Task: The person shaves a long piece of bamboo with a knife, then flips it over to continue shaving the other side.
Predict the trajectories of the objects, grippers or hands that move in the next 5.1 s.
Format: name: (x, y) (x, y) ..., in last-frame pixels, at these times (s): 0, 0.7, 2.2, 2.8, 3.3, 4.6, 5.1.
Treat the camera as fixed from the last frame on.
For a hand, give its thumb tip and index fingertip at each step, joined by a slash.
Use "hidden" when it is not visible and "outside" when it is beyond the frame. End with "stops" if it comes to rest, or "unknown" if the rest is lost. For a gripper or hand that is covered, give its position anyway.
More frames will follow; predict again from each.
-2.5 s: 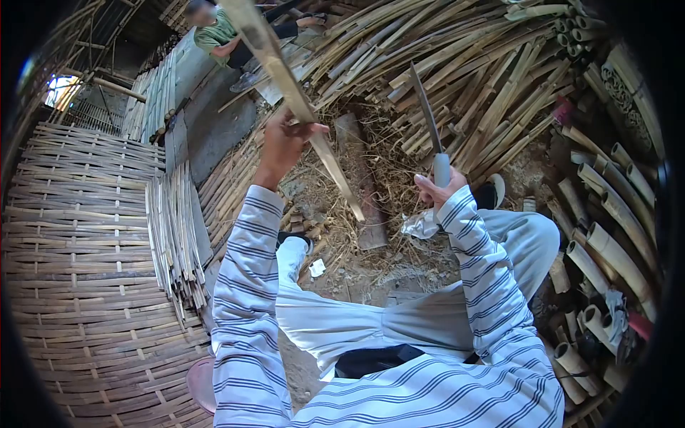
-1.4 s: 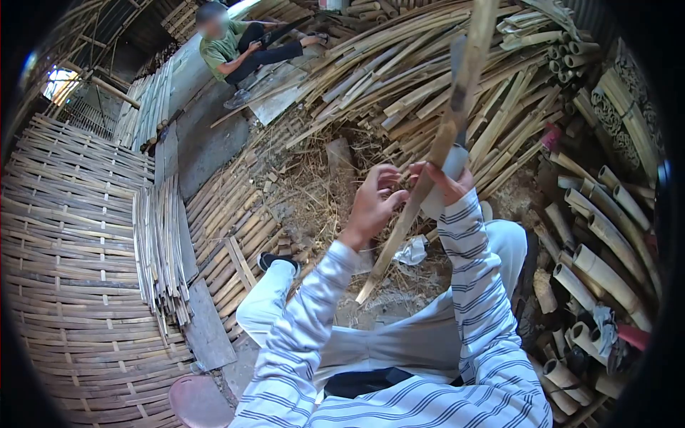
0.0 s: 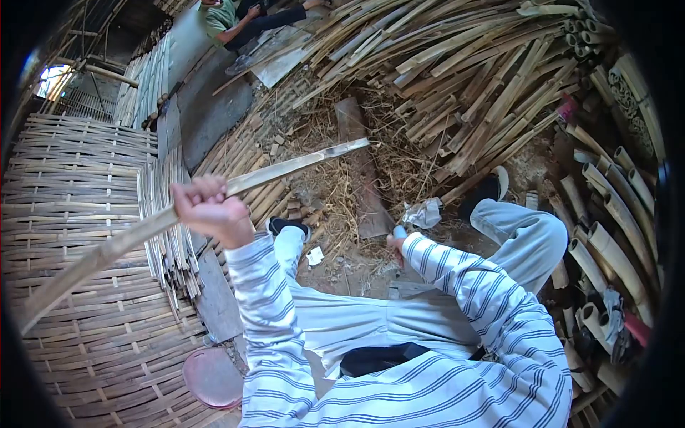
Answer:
knife with pale blue handle: (398, 229) (361, 184) (357, 191) (342, 170) (355, 179) (347, 170) (365, 177)
long split bamboo strip: (187, 207) (231, 164) (238, 179) (242, 181) (255, 165) (277, 154) (257, 166)
left hand: (171, 185)/(198, 205) (255, 140)/(271, 162) (255, 159)/(269, 176) (261, 156)/(272, 174) (273, 142)/(282, 158) (291, 132)/(299, 152) (267, 143)/(277, 162)
right hand: (385, 234)/(392, 247) (377, 213)/(387, 213) (360, 202)/(369, 207) (359, 193)/(371, 199) (364, 192)/(373, 200) (368, 187)/(376, 197) (372, 189)/(380, 197)

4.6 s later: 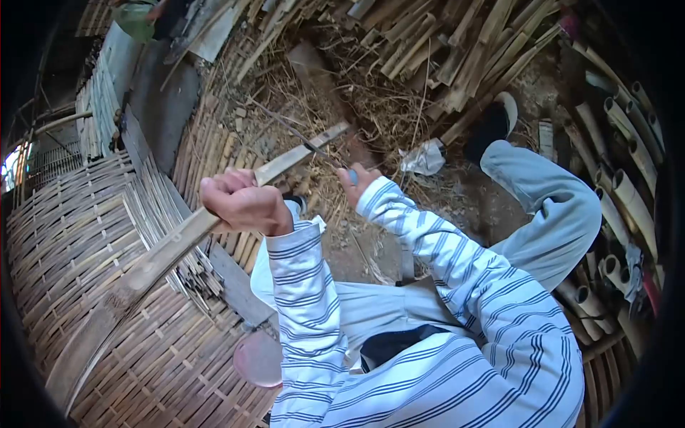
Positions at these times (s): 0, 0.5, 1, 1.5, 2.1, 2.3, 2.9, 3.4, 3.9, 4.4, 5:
knife with pale blue handle: (316, 150) (343, 142) (374, 131) (298, 142) (337, 144) (337, 147) (359, 137) (417, 89) (460, 57) (479, 40) (480, 39)
long split bamboo strip: (203, 223) (196, 238) (175, 227) (180, 199) (189, 195) (198, 202) (190, 204) (162, 156) (169, 105) (189, 45) (136, 105)
left hand: (207, 180)/(230, 202) (190, 197)/(213, 215) (180, 206)/(198, 212) (178, 175)/(184, 177) (171, 172)/(189, 189) (174, 179)/(193, 198) (173, 182)/(190, 195) (183, 145)/(182, 141) (193, 127)/(201, 107) (225, 77)/(230, 70) (149, 115)/(137, 115)
right hand: (349, 167)/(362, 171) (355, 157)/(368, 160) (387, 149)/(399, 159) (319, 171)/(332, 174) (340, 150)/(352, 157) (343, 152)/(356, 155) (371, 152)/(386, 160) (464, 143)/(463, 170) (489, 97)/(479, 133) (499, 68)/(490, 105) (507, 65)/(501, 99)

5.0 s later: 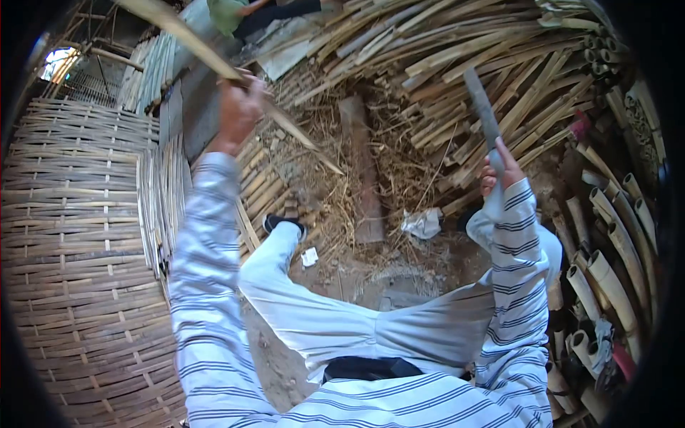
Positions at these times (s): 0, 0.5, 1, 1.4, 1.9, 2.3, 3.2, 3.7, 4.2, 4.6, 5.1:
knife with pale blue handle: (486, 118) (467, 111) (459, 127) (451, 141) (493, 49) (549, 107) (539, 120) (536, 123) (530, 115) stops
long split bamboo strip: (230, 73) (136, 210) (251, 263) (265, 274) (246, 225) stops
split bamboo strip with rough node: (387, 60) (387, 60) (387, 60) (387, 60) (387, 60) (387, 60) (387, 60) (387, 60) (387, 60) (393, 55) (367, 29)
left hand: (256, 82)/(246, 76) (149, 223)/(142, 220) (249, 273)/(240, 260) (263, 278)/(256, 268) (216, 202)/(208, 201) (367, 87)/(355, 72) (356, 88)/(351, 85) (374, 174)/(377, 174) (311, 83)/(320, 92) (311, 80)/(312, 79) (299, 48)/(300, 54)
right hand: (500, 137)/(492, 160) (481, 135)/(477, 157) (463, 150)/(467, 168) (456, 168)/(460, 183) (476, 95)/(486, 95) (558, 110)/(554, 116) (555, 128)/(554, 132) (553, 132)/(553, 135) (547, 125)/(545, 128) (542, 119)/(541, 122) (542, 115)/(541, 119)

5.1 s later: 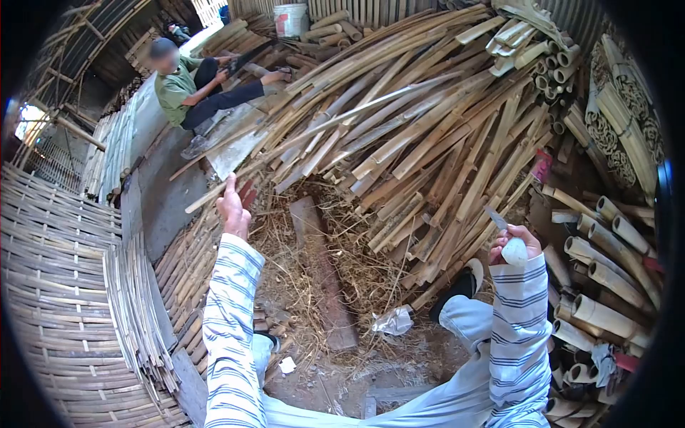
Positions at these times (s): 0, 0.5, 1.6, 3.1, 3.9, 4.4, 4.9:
knife with pale blue handle: (500, 224) (503, 237) (519, 243) (421, 265) (378, 280) (371, 299) (330, 318)
split bamboo strip with rough node: (305, 134) (287, 160) (162, 420) outside (163, 416) (152, 397) (131, 315)
left hand: (233, 176)/(236, 180) (232, 209)/(222, 198) (98, 426)/(87, 387) unknown
right hand: (511, 226)/(510, 233) (506, 219)/(505, 227) (525, 232)/(521, 231) (418, 305)/(422, 312) (393, 325)/(401, 318) (387, 337)/(397, 334) (352, 341)/(364, 356)

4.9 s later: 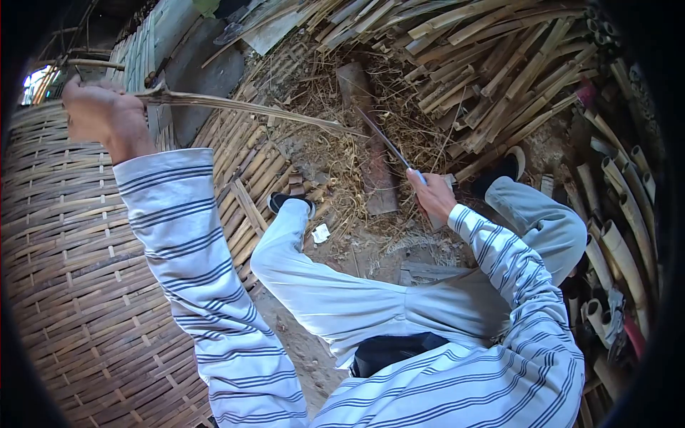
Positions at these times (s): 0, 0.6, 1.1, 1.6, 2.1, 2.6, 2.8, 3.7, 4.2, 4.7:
knife with pale blue handle: (390, 146) (344, 141) (309, 145) (352, 150) (348, 143) (324, 153) (350, 147) (339, 151) (358, 152) (360, 159)
split bamboo strip with rough node: (177, 98) (185, 151) (196, 158) (193, 155) (208, 149) (207, 152) (201, 160) (200, 164) (209, 153) (205, 164)
left hand: (79, 83)/(86, 100) (70, 152)/(84, 186) (75, 168)/(92, 201) (74, 173)/(88, 202) (73, 165)/(87, 195) (78, 164)/(95, 194) (76, 180)/(92, 207) (78, 182)/(92, 209) (72, 164)/(90, 199) (80, 183)/(94, 214)
right hand: (411, 171)/(419, 196) (358, 171)/(367, 181) (347, 175)/(355, 185) (357, 175)/(361, 184) (359, 174)/(368, 182) (356, 181)/(364, 189) (360, 185)/(369, 194) (365, 204)/(367, 193) (368, 194)/(369, 184) (368, 195)/(369, 185)

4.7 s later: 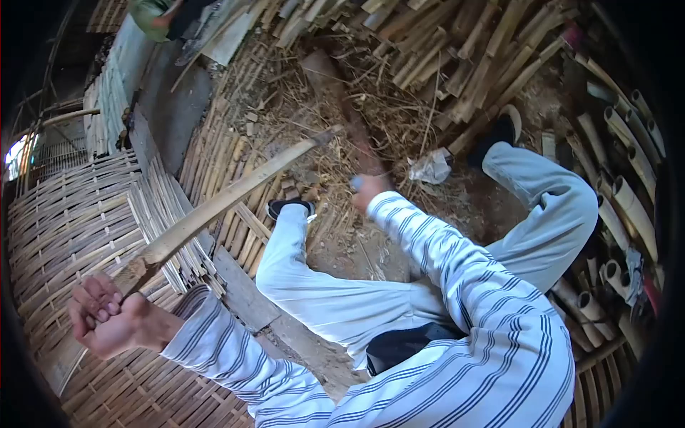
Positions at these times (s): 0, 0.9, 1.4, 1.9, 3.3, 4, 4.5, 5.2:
knife with pale blue handle: (338, 160) (318, 150) (302, 149) (339, 147) (285, 158) (294, 154) (439, 111) (390, 143)
split bamboo strip with rough node: (166, 246) (146, 249) (127, 259) (149, 225) (151, 216) (129, 243) (139, 353) (175, 356)
left hand: (75, 309)/(96, 327) (65, 293)/(83, 311) (32, 296)/(49, 295) (48, 300)/(64, 320) (37, 274)/(59, 307) (34, 279)/(56, 314) unknown
right hand: (355, 197)/(354, 186) (347, 189)/(347, 180) (337, 198)/(343, 192) (348, 166)/(356, 184) (330, 205)/(333, 199) (333, 201)/(342, 196) (446, 185)/(456, 174) (413, 201)/(420, 206)

